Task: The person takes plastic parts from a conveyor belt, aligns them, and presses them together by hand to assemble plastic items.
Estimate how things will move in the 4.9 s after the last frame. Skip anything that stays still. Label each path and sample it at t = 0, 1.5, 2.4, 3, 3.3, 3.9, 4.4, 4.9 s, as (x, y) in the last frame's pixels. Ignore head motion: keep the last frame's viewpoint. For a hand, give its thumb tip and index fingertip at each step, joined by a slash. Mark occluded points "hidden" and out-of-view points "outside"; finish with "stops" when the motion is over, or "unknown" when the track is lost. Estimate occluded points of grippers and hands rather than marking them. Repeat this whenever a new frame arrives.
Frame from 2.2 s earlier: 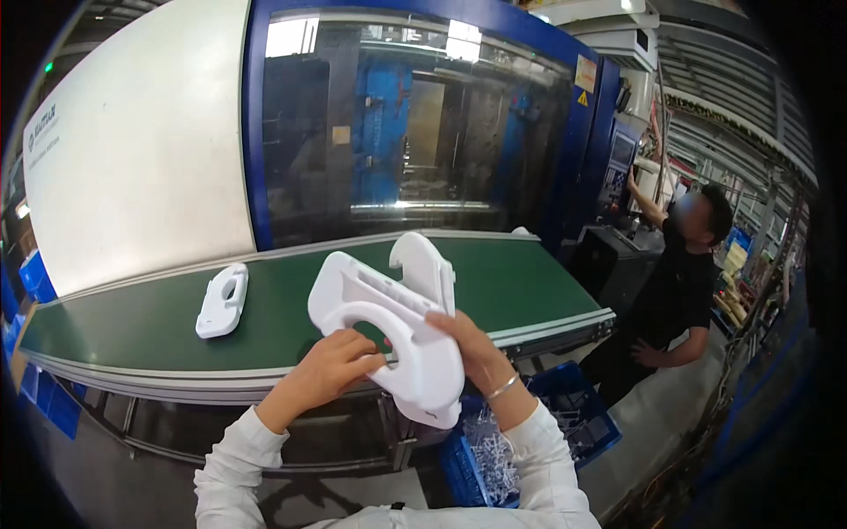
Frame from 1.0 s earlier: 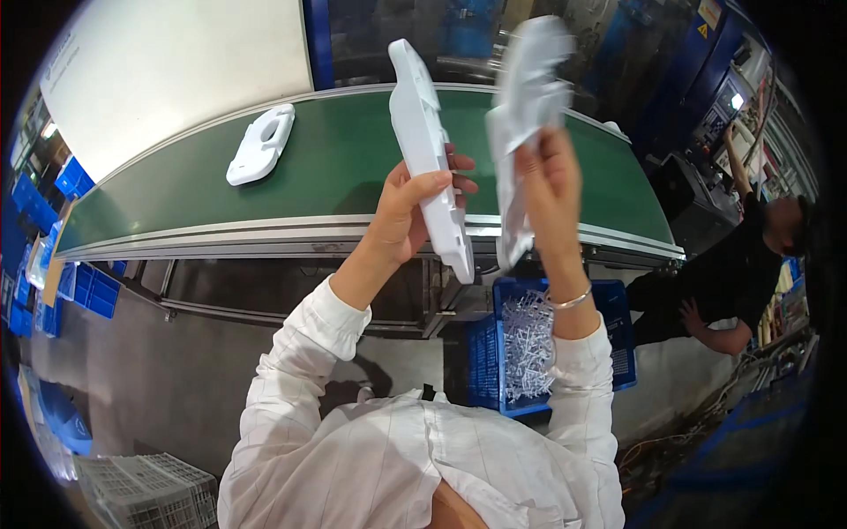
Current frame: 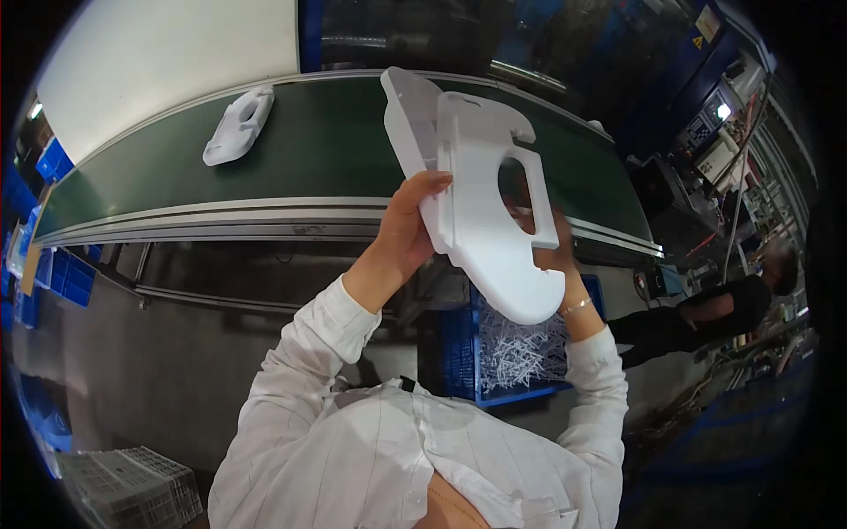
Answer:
white plastic shell half with handle opening: (412, 139) (438, 169) (435, 172) (441, 183) (440, 194) (430, 196) (423, 166) (442, 178)
white plastic shell half with handle opening: (490, 209) (477, 167) (476, 174) (477, 183) (474, 193) (453, 195) (451, 168) (451, 179)
left hand: (444, 177)/(462, 174) (439, 167)/(438, 134) (431, 164)/(438, 140) (430, 164)/(449, 153) (427, 159)/(454, 159) (418, 160)/(442, 151) (466, 192)/(449, 160) (448, 202)/(433, 169)
right hand: (516, 226)/(518, 186) (464, 171)/(491, 128) (460, 178)/(487, 135) (469, 173)/(490, 138) (470, 171)/(486, 138) (455, 177)/(469, 145) (459, 189)/(478, 143) (494, 167)/(487, 166)

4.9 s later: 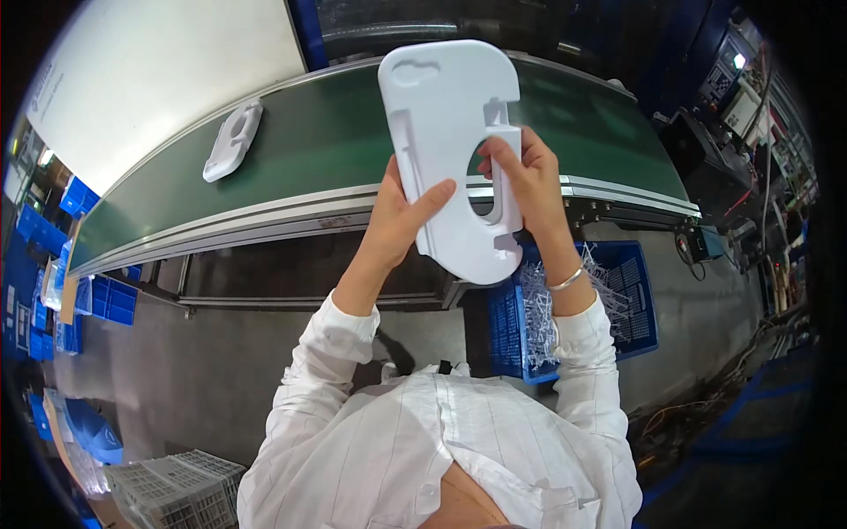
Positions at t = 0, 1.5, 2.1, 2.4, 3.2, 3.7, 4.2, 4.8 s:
white plastic shell half with handle opening: (437, 159) (448, 220) (406, 212) (401, 217) (372, 218) (390, 221) (388, 215) (364, 215)
white plastic shell half with handle opening: (447, 159) (450, 227) (403, 219) (399, 222) (372, 227) (390, 230) (389, 224) (365, 224)
left hand: (444, 184)/(429, 150) (444, 266)/(418, 206) (426, 256)/(402, 211) (417, 249)/(399, 210) (442, 194)/(415, 196) (435, 194)/(415, 208) (420, 182)/(405, 200) (440, 218)/(440, 223)
right hand: (491, 139)/(485, 139) (526, 221)/(509, 183) (479, 251)/(469, 210) (472, 250)/(464, 215) (461, 254)/(464, 208) (470, 261)/(481, 223) (464, 258)/(478, 218) (441, 260)/(457, 219)

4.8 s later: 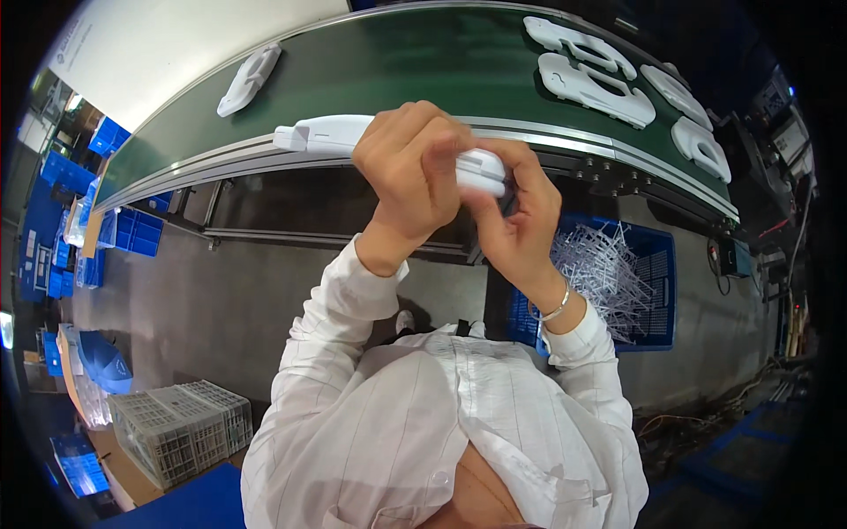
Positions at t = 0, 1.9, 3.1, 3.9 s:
white plastic shell half with handle opening: (384, 143) (308, 109) (258, 97) (258, 97)
white plastic shell half with handle opening: (384, 152) (314, 112) (261, 100) (261, 100)
white plastic shell half with handle opening: (676, 95) (676, 95) (676, 95) (651, 87)
left hand: (448, 132)/(454, 147) (132, 150)/(189, 114) (255, 57)/(247, 61) (547, 93)/(558, 65)
right hand: (451, 187)/(474, 146) (261, 146)/(271, 108) (378, 119)/(398, 145) (674, 104)/(664, 77)

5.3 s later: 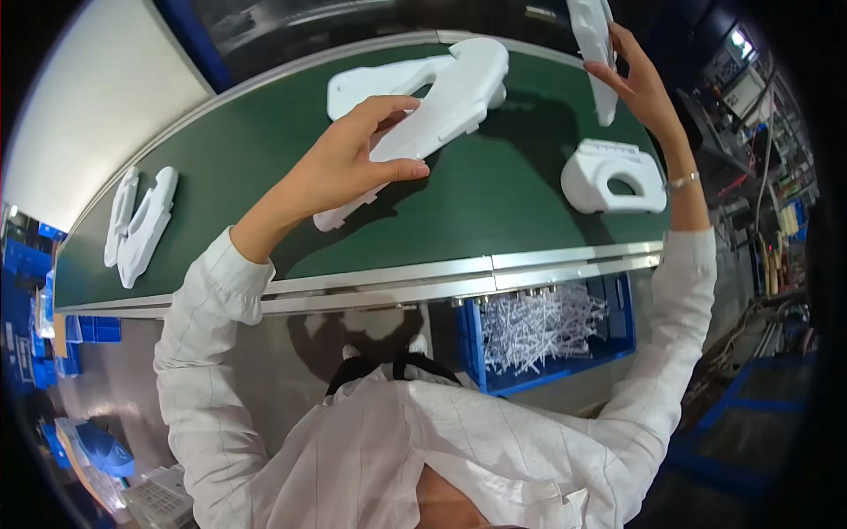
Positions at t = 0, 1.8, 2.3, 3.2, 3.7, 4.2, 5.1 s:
white plastic shell half with handle opening: (421, 130) (164, 295) (139, 257) (145, 273) (142, 285) (167, 275) (193, 320)
white plastic shell half with handle opening: (594, 50) (168, 314) (143, 240) (148, 271) (145, 286) (167, 280) (191, 332)
left hand: (423, 173)/(418, 106) (152, 322)/(171, 267) (167, 322)/(144, 259) (134, 290)/(138, 237) (125, 298)/(136, 239) (159, 313)/(157, 249) (222, 343)/(200, 287)
right hand: (592, 62)/(598, 22) (154, 287)/(155, 262) (141, 260)/(156, 201) (143, 275)/(149, 212) (137, 283)/(135, 228) (185, 269)/(205, 236) (182, 333)/(177, 296)

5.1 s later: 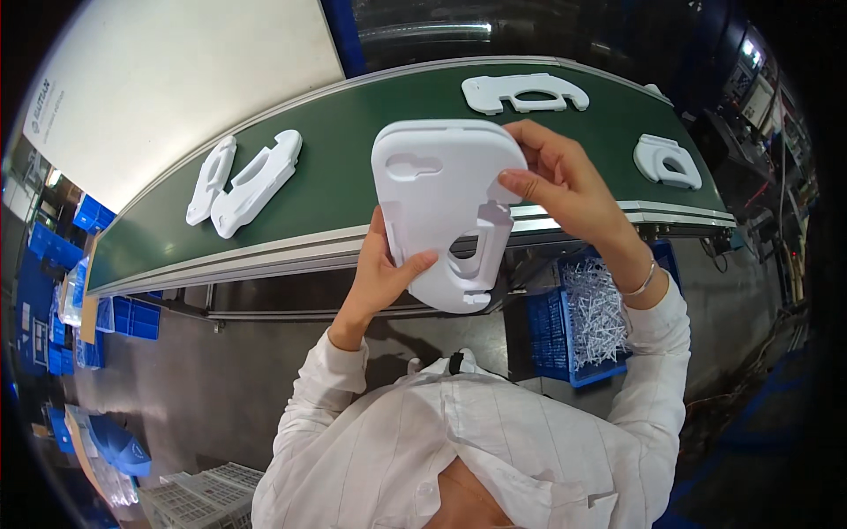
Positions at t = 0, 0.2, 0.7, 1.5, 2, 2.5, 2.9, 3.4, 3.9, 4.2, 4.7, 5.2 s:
white plastic shell half with handle opening: (441, 205) (450, 211) (397, 249) (293, 273) (314, 240) (299, 239) (287, 245) (316, 253) (291, 280) (288, 278) (284, 273) (281, 267)
white plastic shell half with handle opening: (443, 213) (452, 218) (399, 256) (291, 278) (310, 246) (296, 248) (285, 255) (315, 263) (293, 289) (289, 285) (286, 280) (283, 276)
left hand: (433, 253)/(408, 199) (442, 254)/(415, 210) (401, 289)/(370, 248) (300, 301)/(287, 269) (312, 274)/(301, 240) (297, 276)/(287, 235) (274, 268)/(282, 235) (260, 289)/(255, 273) (286, 235)/(300, 252) (299, 255)/(317, 247) (305, 242)/(328, 249) (215, 257)/(291, 234)
right hand: (498, 177)/(486, 151) (500, 189)/(487, 163) (436, 229)/(415, 197) (324, 294)/(323, 262) (369, 291)/(371, 254) (373, 288)/(373, 249) (378, 289)/(379, 247) (391, 283)/(404, 251) (361, 295)/(370, 262) (356, 292)/(363, 256) (353, 287)/(353, 253) (336, 287)/(340, 240)

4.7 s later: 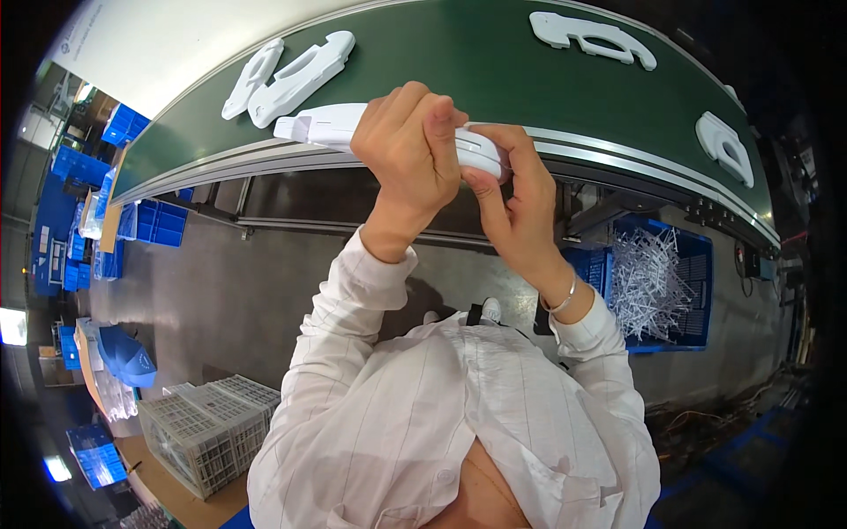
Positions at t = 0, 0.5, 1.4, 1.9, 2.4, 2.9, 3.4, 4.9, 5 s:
white plastic shell half with handle opening: (390, 135) (405, 113) (456, 57) (477, 30) (428, 13) (434, 2) (402, 58) (501, 15) (501, 15)
white plastic shell half with handle opening: (390, 144) (405, 126) (465, 61) (486, 35) (436, 18) (441, 9) (407, 63) (505, 20) (505, 20)
white plastic shell half with handle opening: (593, 38) (593, 38) (593, 38) (593, 38) (593, 38) (593, 38) (593, 38) (627, 28) (627, 19)
white plastic shell half with handle opening: (724, 148) (724, 148) (724, 148) (724, 148) (724, 148) (724, 148) (724, 148) (738, 89) (742, 82)
left hand: (441, 95)/(450, 119) (336, 69)/(414, 89) (342, 5)/(394, 29) outside/(417, 25) outside/(396, 1) outside (402, 9)/(383, 29) outside/(615, 15) (615, 9)/(618, 17)
right hand: (470, 168)/(478, 130) (451, 164)/(469, 110) (478, 121)/(507, 70) (494, 67)/(503, 46) (411, 71)/(445, 45) (419, 58)/(460, 38) (659, 116)/(654, 99) (733, 107)/(737, 83) (755, 90)/(750, 72)

